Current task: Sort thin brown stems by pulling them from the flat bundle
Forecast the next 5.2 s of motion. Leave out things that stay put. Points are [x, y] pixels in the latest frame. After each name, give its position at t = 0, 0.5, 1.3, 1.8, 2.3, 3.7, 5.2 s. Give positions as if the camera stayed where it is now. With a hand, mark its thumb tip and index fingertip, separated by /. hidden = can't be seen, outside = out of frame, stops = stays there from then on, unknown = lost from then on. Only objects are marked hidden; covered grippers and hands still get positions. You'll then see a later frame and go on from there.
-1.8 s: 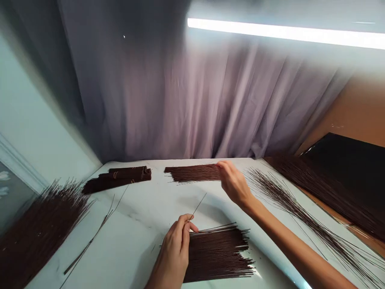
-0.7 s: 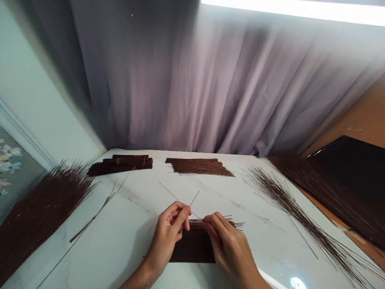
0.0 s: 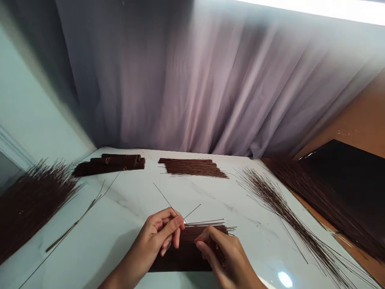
thin brown stem: [188, 215] [189, 218] [187, 216] [164, 215] [172, 220] hidden [179, 219]
thin brown stem: [168, 203] [173, 206] [171, 203] [197, 226] [203, 227] [194, 228] [186, 211]
left hand: [185, 214]/[184, 230] [188, 220]/[185, 239] [183, 213]/[186, 231] [192, 229]/[183, 240] [193, 236]/[184, 246] [192, 237]/[185, 245] [180, 216]/[181, 224]
right hand: [201, 241]/[202, 252] [214, 240]/[207, 249] [209, 235]/[208, 248] [212, 229]/[214, 237] [221, 223]/[224, 230] [210, 222]/[200, 225] [170, 263]/[174, 264]

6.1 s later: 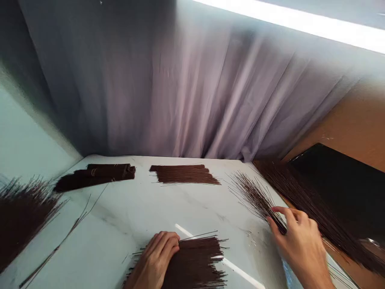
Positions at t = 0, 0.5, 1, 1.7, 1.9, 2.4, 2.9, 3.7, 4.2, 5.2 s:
thin brown stem: hidden hidden hidden hidden [179, 238] [184, 239] [178, 238] [173, 235] [170, 230] [175, 240]
thin brown stem: hidden hidden hidden hidden hidden [205, 194] [201, 201] [194, 216] [160, 226] [159, 227]
right hand: [269, 217]/[271, 210] [188, 174]/[189, 169] [188, 176]/[188, 169] [192, 172]/[192, 166] [195, 176]/[196, 169] [216, 199]/[213, 199] [199, 179]/[199, 173] [201, 222]/[201, 226] [195, 251]/[195, 258] [197, 280]/outside

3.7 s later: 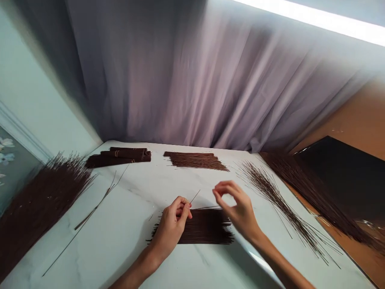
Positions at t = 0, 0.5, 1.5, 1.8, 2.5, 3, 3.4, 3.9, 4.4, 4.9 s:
thin brown stem: [191, 201] [190, 197] [195, 203] [202, 217] [196, 206] [193, 204] [194, 207] [194, 207] [194, 208] [192, 206]
thin brown stem: [209, 188] [180, 194] [182, 193] [210, 224] [206, 222] [209, 216] [209, 220] [208, 222] stops
left hand: [191, 202]/[191, 211] [190, 197]/[192, 207] [198, 204]/[196, 217] [215, 240]/[208, 254] [208, 218]/[201, 235] [205, 212]/[204, 230] [206, 214]/[206, 232] [206, 220]/[206, 237] [206, 219]/[206, 238] [204, 216]/[204, 229]
right hand: [216, 192]/[215, 195] [211, 213]/[211, 218] [214, 229]/[212, 237] [211, 211]/[212, 218] [224, 222]/[217, 229] [216, 214]/[218, 222] [214, 216]/[214, 225] [211, 218]/[213, 227] [213, 219]/[212, 225] [212, 221]/[213, 228]

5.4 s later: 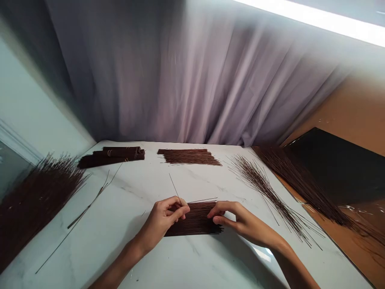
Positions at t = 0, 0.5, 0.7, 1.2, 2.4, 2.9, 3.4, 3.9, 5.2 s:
thin brown stem: [179, 197] [182, 200] [182, 199] [187, 199] [185, 205] [184, 196] [184, 193] [270, 186] hidden
thin brown stem: [200, 211] [204, 212] [204, 210] hidden [202, 200] [198, 192] [188, 187] hidden hidden
left hand: [189, 206]/[187, 214] [189, 209]/[186, 221] [188, 209]/[186, 220] [192, 218]/[191, 227] [188, 206]/[186, 218] [184, 199]/[181, 209] [184, 199]/[185, 200] [183, 204]/[185, 209] [184, 205]/[185, 211]
right hand: [214, 218]/[211, 220] [218, 209]/[217, 215] [219, 207]/[218, 213] [207, 206]/[189, 198] [225, 195]/[221, 197] [242, 185]/[227, 184] [190, 209]/[185, 218] [271, 183]/[270, 184] [198, 157]/[199, 152]

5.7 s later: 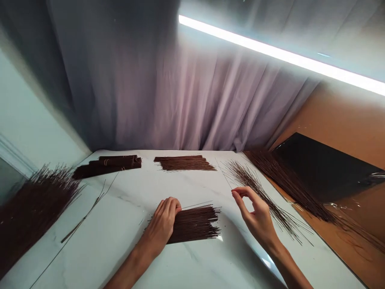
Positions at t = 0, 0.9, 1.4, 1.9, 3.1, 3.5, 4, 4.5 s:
thin brown stem: [191, 206] [188, 206] [186, 206] [187, 206] [183, 204] [183, 204] [183, 203] [187, 207]
thin brown stem: [227, 180] [180, 202] [177, 201] [176, 202] [172, 200] stops
left hand: [175, 208]/[180, 214] [187, 207]/[187, 218] [185, 206]/[185, 218] [185, 206]/[183, 220] [181, 204]/[181, 217] [182, 204]/[181, 217] [182, 203]/[183, 216] [185, 207]/[185, 221]
right hand: [233, 195]/[232, 196] [201, 220]/[193, 219] [199, 223]/[192, 222] [200, 223]/[193, 222] [204, 224]/[202, 232] stops

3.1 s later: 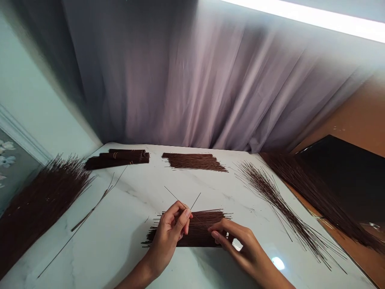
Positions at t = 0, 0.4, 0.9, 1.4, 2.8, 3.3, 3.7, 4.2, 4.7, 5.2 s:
thin brown stem: [192, 207] [193, 207] [192, 207] [196, 211] [191, 213] [188, 210] [193, 214] [193, 213] [188, 212] [186, 213]
thin brown stem: [180, 201] [180, 201] [181, 200] [181, 203] [204, 239] [202, 226] [206, 234] [208, 235] [206, 238] [213, 226]
left hand: [190, 207]/[189, 221] [191, 208]/[190, 222] [192, 207]/[192, 220] [195, 212]/[193, 226] [202, 228]/[199, 241] [202, 222]/[197, 236] [209, 233]/[204, 247] [208, 233]/[204, 248] [205, 229]/[200, 234] [198, 223]/[196, 234]
right hand: [215, 232]/[212, 240] [216, 234]/[214, 242] [214, 233]/[212, 241] [215, 232]/[213, 241] [211, 239]/[210, 251] [218, 226]/[213, 232] [211, 230]/[210, 241] [214, 230]/[213, 242] [213, 237]/[209, 243] [233, 221]/[237, 236]

